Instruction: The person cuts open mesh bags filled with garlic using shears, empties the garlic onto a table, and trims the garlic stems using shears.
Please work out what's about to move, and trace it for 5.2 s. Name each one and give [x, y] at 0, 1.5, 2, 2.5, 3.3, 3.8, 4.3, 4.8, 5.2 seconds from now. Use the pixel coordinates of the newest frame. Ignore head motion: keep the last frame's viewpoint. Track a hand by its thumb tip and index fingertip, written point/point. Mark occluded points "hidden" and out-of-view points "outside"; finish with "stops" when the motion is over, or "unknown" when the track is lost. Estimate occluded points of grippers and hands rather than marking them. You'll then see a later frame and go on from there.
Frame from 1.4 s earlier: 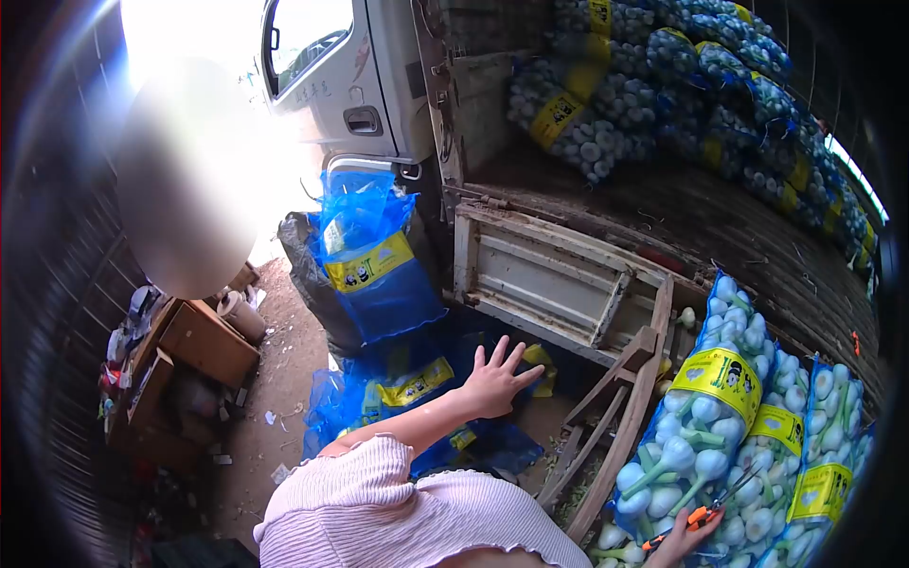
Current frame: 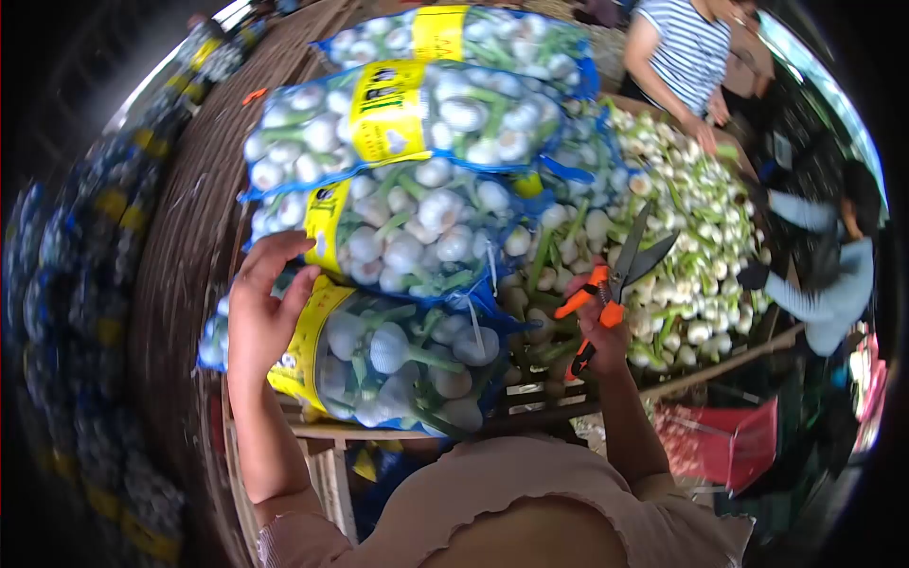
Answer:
orange-handled shears: [614, 288] [597, 217] [590, 219] [606, 219] [595, 160] [621, 159] [596, 141] [589, 133] [589, 134]
blue mesh garlic bag with yellow label: [405, 121] [479, 132] [473, 132] [467, 127] [487, 112] [463, 118] [467, 115] [460, 123] [452, 124]
left hand: [310, 271]/[306, 245] [552, 193]/[552, 191] [550, 195]/[550, 192] [563, 206]/[556, 205] [568, 140]/[571, 134] [564, 118]/[559, 113] [571, 132]/[569, 126] stops
right hand: [579, 321]/[597, 259] [618, 241]/[612, 212] [608, 245]/[612, 224] [622, 248]/[622, 217] [617, 183]/[613, 167] [637, 181]/[634, 162] [618, 161]/[613, 148] [612, 153]/[606, 139] [613, 156]/[605, 144]

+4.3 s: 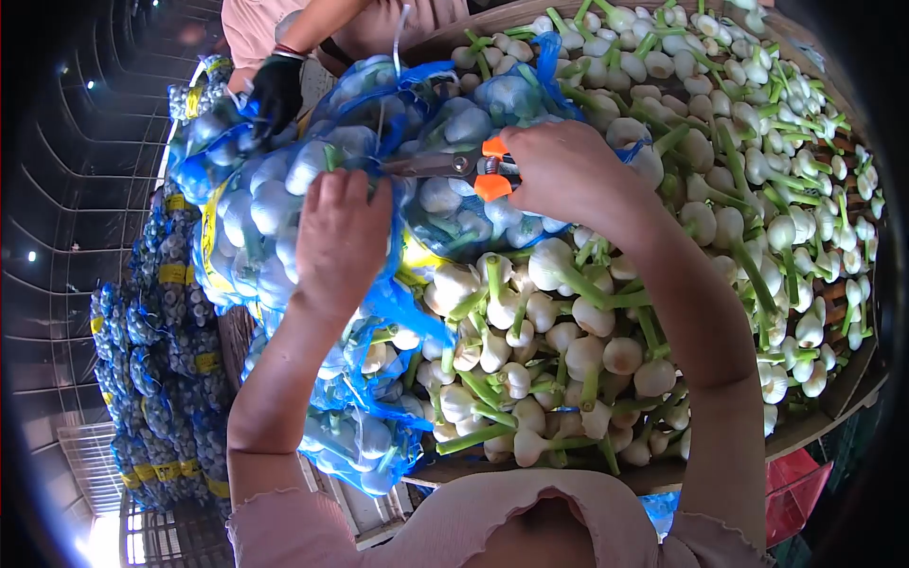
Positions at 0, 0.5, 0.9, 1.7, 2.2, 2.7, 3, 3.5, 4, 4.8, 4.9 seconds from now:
orange-handled shears: [464, 166] [449, 153] [449, 156] [463, 180] [471, 149] [465, 142] [454, 133] [473, 93] [724, 293] [673, 495] [612, 508]
blue mesh garlic bag with yellow label: [284, 220] [289, 225] [288, 224] [339, 215] [316, 215] [318, 219] [317, 221] [319, 216] [310, 203] stops
left hand: [374, 207]/[379, 186] [373, 208]/[376, 189] [368, 210]/[380, 182] [407, 144]/[404, 135] [390, 91]/[385, 96] [389, 90]/[388, 94] [390, 89]/[387, 94] [351, 63]/[356, 68] [444, 224]/[439, 205] [433, 515]/[437, 499] [377, 474]/[354, 448]
right hand: [524, 189]/[519, 154] [511, 172]/[502, 138] [514, 180]/[504, 149] [503, 214]/[496, 184] [521, 186]/[520, 148] [515, 171]/[513, 137] [509, 158]/[508, 133] [528, 102]/[517, 71] [701, 349]/[735, 303] [628, 521]/[673, 488] [585, 529]/[612, 498]

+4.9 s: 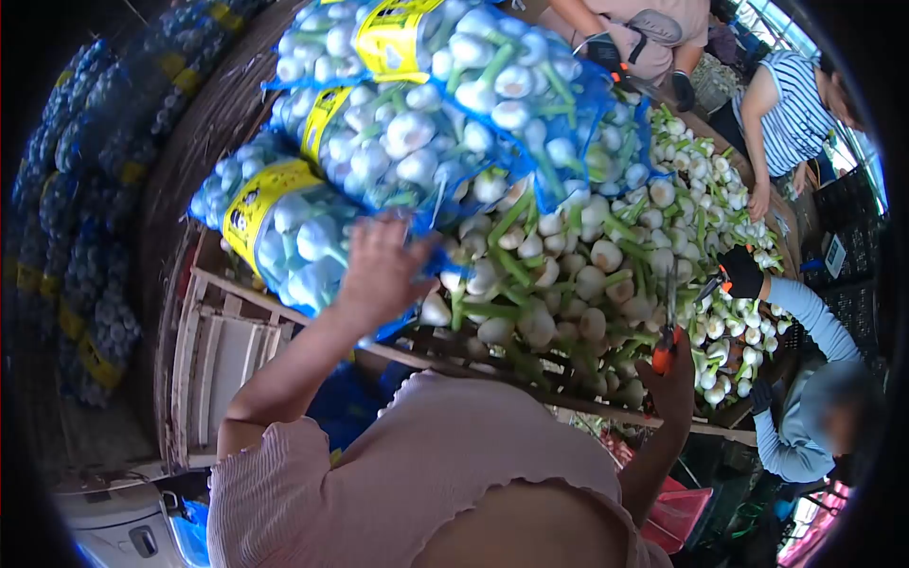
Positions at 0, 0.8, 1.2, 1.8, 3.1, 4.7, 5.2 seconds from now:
orange-handled shears: [668, 334] [499, 357] [427, 364] [428, 386] [465, 380] hidden hidden
blue mesh garlic bag with yellow label: [298, 234] [319, 250] [334, 254] [348, 256] [326, 260] [291, 225] [291, 225]
left hand: [430, 287]/[436, 240] [359, 291]/[368, 289] [358, 284]/[364, 279] [378, 330]/[377, 325] [376, 323]/[381, 315] unknown
right hand: [639, 366]/[664, 330] [481, 389]/[507, 355] [456, 397]/[463, 366] [455, 425]/[470, 400] [438, 412]/[467, 395] unknown

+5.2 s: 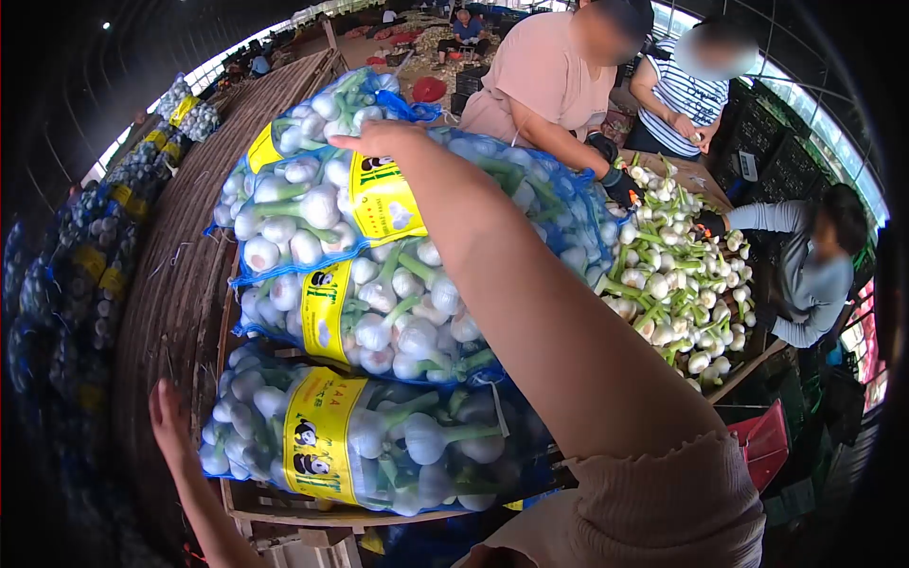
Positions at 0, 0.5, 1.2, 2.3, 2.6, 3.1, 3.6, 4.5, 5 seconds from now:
blue mesh garlic bag with yellow label: [398, 199] [398, 193] [350, 201] [722, 123] [814, 134] [781, 136] [767, 168] stops
left hand: [160, 389]/[165, 382] [328, 232]/[343, 255] [315, 248]/[347, 258] unknown
right hand: [332, 159]/[370, 134] [378, 135]/[393, 131] [295, 154]/[327, 151] unknown

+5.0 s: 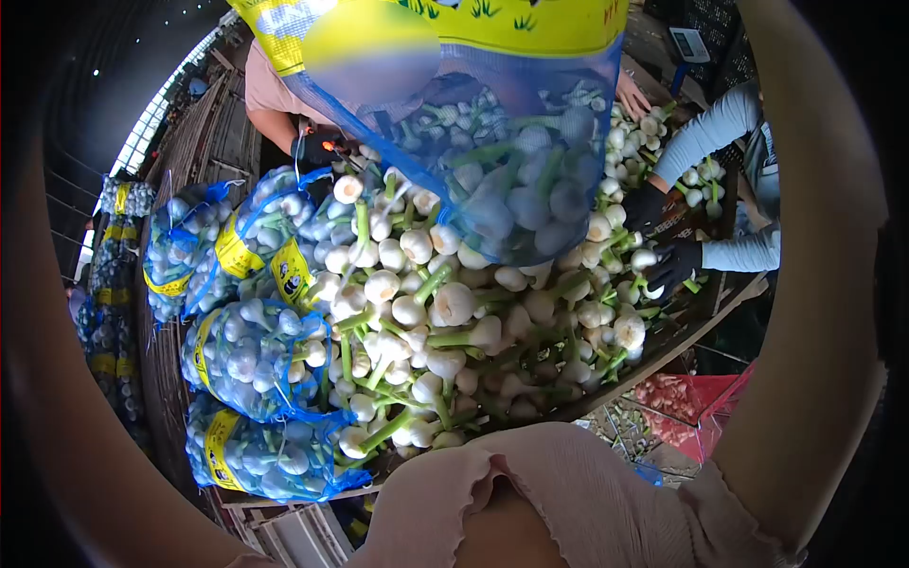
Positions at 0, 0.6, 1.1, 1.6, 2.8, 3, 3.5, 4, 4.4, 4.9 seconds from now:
orange-handled shears: [227, 549] [227, 549] [227, 549] [227, 549] [227, 549] [227, 549] [231, 540] [184, 526] [454, 483] [697, 405]
blue mesh garlic bag with yellow label: [476, 85] [223, 289] outside [380, 563] [380, 563] [380, 563] [380, 563] hidden hidden hidden
left hand: [253, 76]/[289, 73] [192, 256]/[202, 234] outside [398, 546]/[408, 546] [345, 431]/[320, 410] [235, 520]/[226, 522] [228, 536]/[227, 540] [208, 531]/[202, 514] [457, 547]/[444, 468] [661, 458]/[684, 416]
right hand: outside [526, 403]/[533, 306] [410, 440]/[389, 437] [453, 410]/[431, 389] [527, 279]/[497, 246] [405, 335]/[370, 305] [270, 501]/[254, 483] [263, 541]/[238, 511] [442, 553]/[462, 489] [674, 455]/[679, 408]

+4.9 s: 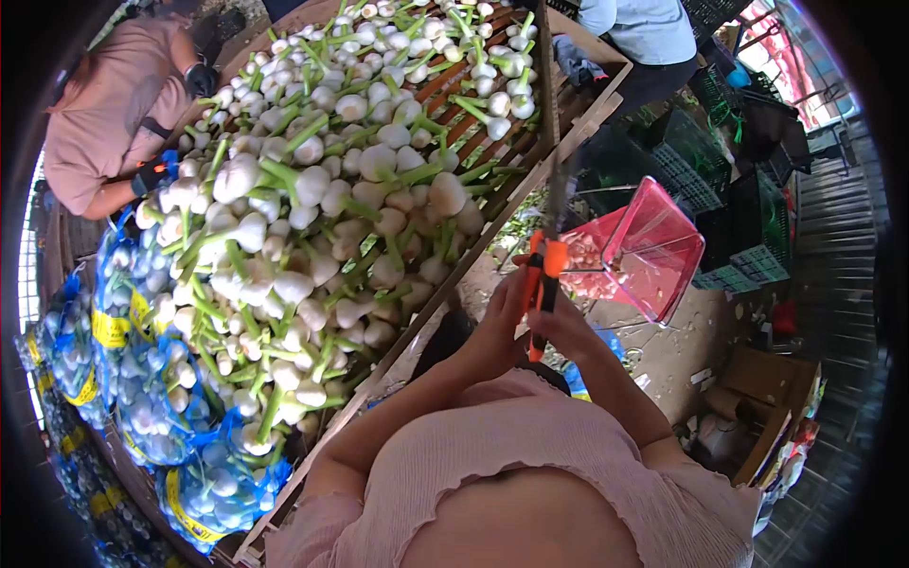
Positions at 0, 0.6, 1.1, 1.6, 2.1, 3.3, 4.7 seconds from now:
orange-handled shears: [547, 248] [549, 118] [553, 118] [550, 99] [502, 50] [509, 61] [464, 67]
left hand: [535, 330]/[529, 268] [447, 236]/[439, 223] [456, 251]/[446, 228] [455, 250]/[445, 224] [456, 250]/[445, 228] [457, 241]/[444, 220] [414, 235]/[408, 222]
right hand: [523, 323]/[517, 262] [570, 147]/[575, 110] [573, 140]/[578, 107] [563, 125]/[570, 102] [525, 64]/[528, 50] [535, 69]/[527, 54] [485, 59]/[489, 55]

